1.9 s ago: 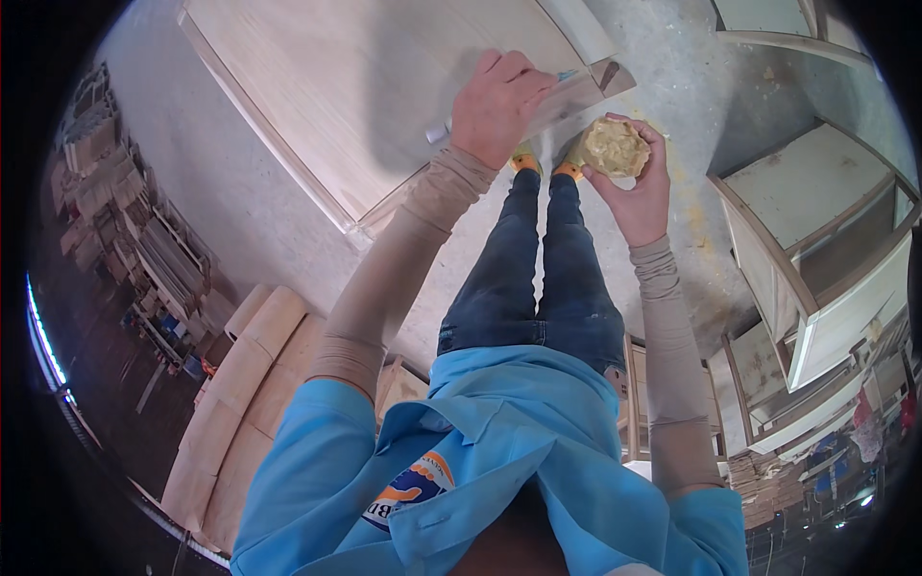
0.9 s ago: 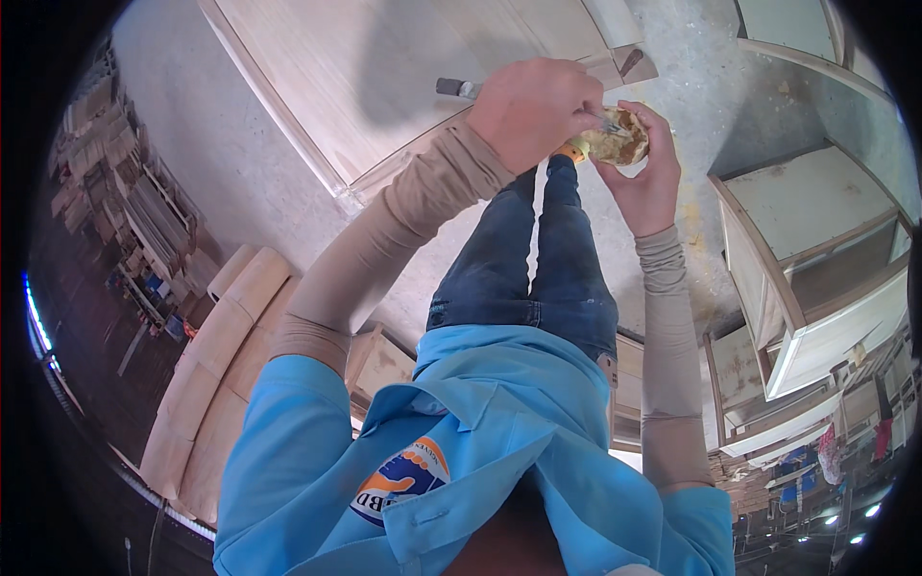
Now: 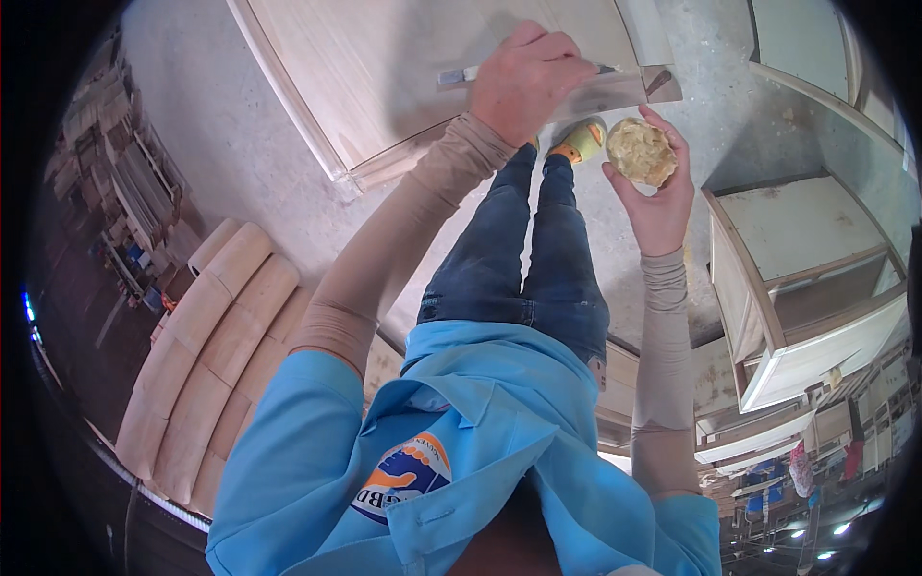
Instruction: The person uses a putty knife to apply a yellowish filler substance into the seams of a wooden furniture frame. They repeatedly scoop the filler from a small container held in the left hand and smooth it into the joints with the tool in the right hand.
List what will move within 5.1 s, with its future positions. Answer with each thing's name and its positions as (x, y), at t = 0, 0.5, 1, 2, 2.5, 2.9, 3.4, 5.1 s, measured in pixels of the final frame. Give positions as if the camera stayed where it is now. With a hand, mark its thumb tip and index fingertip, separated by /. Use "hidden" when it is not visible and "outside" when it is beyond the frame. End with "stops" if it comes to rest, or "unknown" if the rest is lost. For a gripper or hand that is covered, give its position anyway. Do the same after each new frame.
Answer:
narrow metal putty knife: (524, 73) (531, 80) (536, 81) (520, 85) (512, 90) (502, 85) (511, 86) hidden
small container of yellowish filler: (641, 151) (706, 113) (685, 121) (678, 127) (676, 127) (679, 127) (680, 127) hidden
left hand: (579, 84)/(590, 76) (589, 85)/(595, 80) (594, 85)/(596, 79) (573, 88)/(580, 82) (568, 97)/(571, 87) (547, 101)/(557, 84) (568, 86)/(572, 79) (593, 57)/(586, 48)
right hand: (605, 164)/(645, 117) (663, 115)/(714, 85) (643, 128)/(694, 93) (637, 133)/(687, 96) stops

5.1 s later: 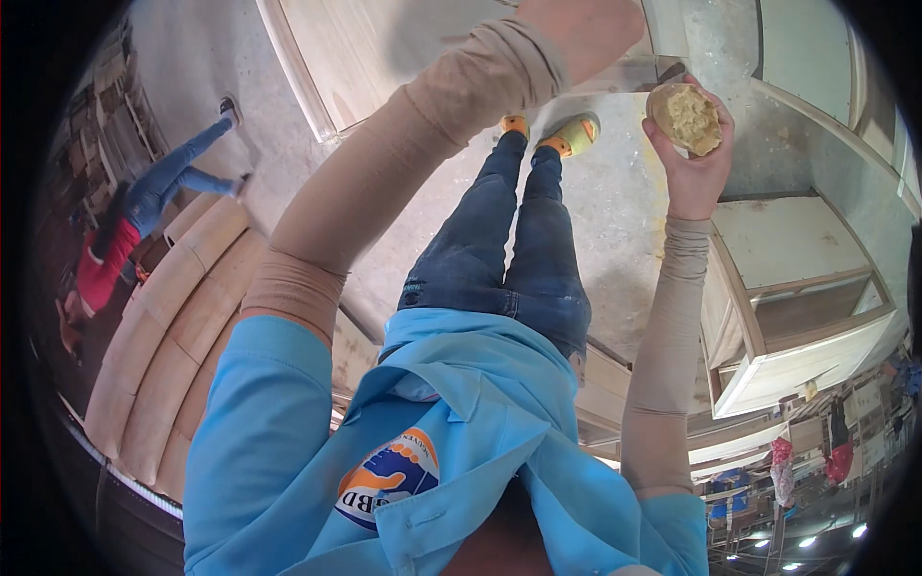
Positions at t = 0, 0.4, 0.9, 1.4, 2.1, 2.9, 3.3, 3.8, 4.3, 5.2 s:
narrow metal putty knife: hidden hidden (504, 59) (505, 62) (533, 57) (512, 65) (516, 78) (540, 87) (523, 102) (501, 68)
small container of yellowish filler: hidden (685, 119) hidden hidden (685, 121) (686, 120) (669, 130) (640, 145) (637, 137) outside
left hand: (609, 41)/(602, 32) (571, 47)/(555, 44) (559, 77)/(577, 61) (561, 73)/(570, 62) (593, 64)/(598, 61) (573, 65)/(577, 61) (599, 86)/(602, 82) (601, 114)/(604, 101) (580, 118)/(579, 103) (557, 75)/(560, 67)

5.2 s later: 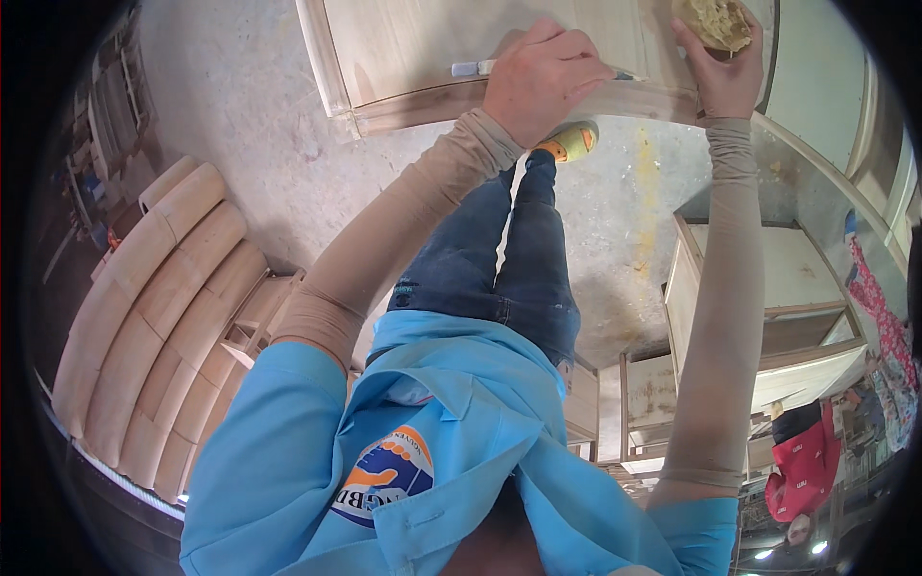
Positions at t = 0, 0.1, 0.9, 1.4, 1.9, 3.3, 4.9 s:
narrow metal putty knife: (542, 71) (548, 71) (557, 74) (538, 71) (542, 78) (545, 27) outside
small container of yellowish filler: (716, 24) (714, 24) (704, 22) (704, 23) (704, 23) (699, 22) (679, 17)
left hand: (597, 89)/(603, 82) (600, 87)/(609, 81) (605, 88)/(607, 84) (589, 90)/(598, 81) (587, 91)/(600, 85) (607, 35)/(610, 29) (616, 0)/outside

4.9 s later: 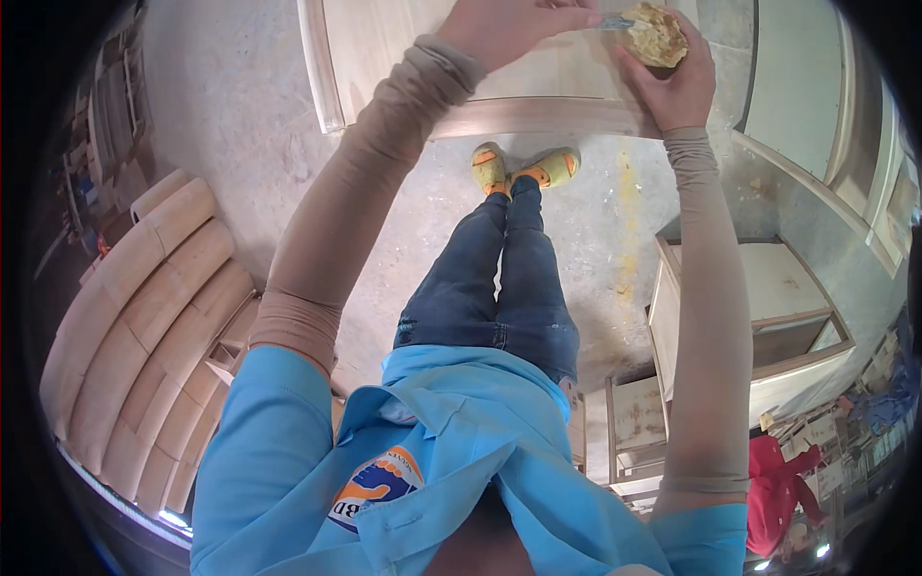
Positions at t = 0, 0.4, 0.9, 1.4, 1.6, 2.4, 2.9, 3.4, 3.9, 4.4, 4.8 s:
narrow metal putty knife: (553, 14) (556, 13) (560, 11) (478, 70) (498, 90) (512, 97) (500, 99) (495, 96) (498, 92) (494, 92) (487, 89)
left hand: (592, 23)/(581, 18) (639, 6)/(632, 1) (629, 30)/(621, 20) (532, 77)/(539, 67) (541, 97)/(547, 87) (564, 112)/(573, 101) (551, 107)/(559, 98) (532, 112)/(559, 97) (546, 106)/(559, 97) (541, 103)/(553, 92) (532, 101)/(546, 89)

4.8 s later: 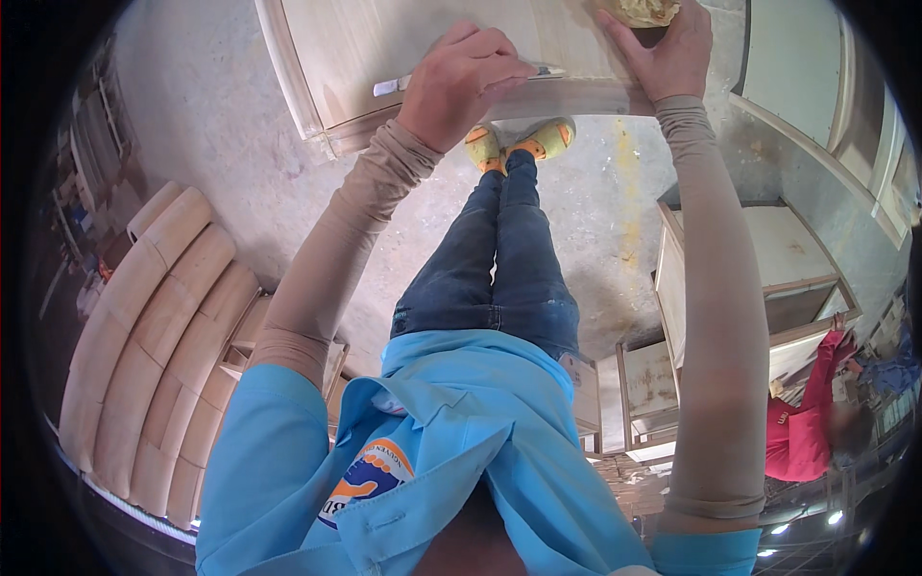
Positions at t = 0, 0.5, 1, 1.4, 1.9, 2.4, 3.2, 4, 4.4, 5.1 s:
narrow metal putty knife: (467, 76) (462, 75) outside outside outside outside (475, 93) (462, 86) (454, 85) (464, 80)
left hand: (516, 84)/(530, 70) (504, 88)/(530, 73) outside outside outside (543, 12)/(541, 8) (528, 97)/(537, 89) (511, 91)/(525, 78) (503, 94)/(522, 79) (518, 86)/(527, 77)

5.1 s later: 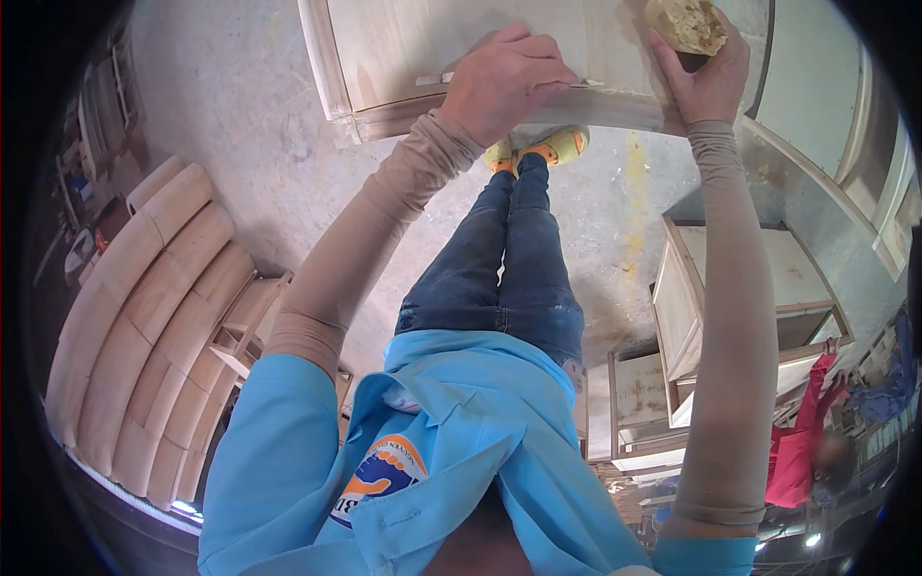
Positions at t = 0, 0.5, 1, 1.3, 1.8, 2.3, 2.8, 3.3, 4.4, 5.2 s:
narrow metal putty knife: (504, 78) (495, 78) (487, 77) (490, 78) (540, 69) (598, 55) (621, 63) (604, 49) hidden (462, 78)
small container of yellowish filler: (686, 26) (685, 28) (684, 26) (686, 28) (694, 25) (695, 29) (701, 38) (699, 39) (698, 28) (698, 21)
left hand: (558, 91)/(568, 83) (542, 91)/(560, 81) (539, 94)/(551, 85) (547, 93)/(557, 85) (587, 91)/(591, 86) (654, 89)/(653, 84) (682, 100)/(692, 96) (661, 85)/(664, 76) (550, 65)/(537, 62) (523, 88)/(533, 81)

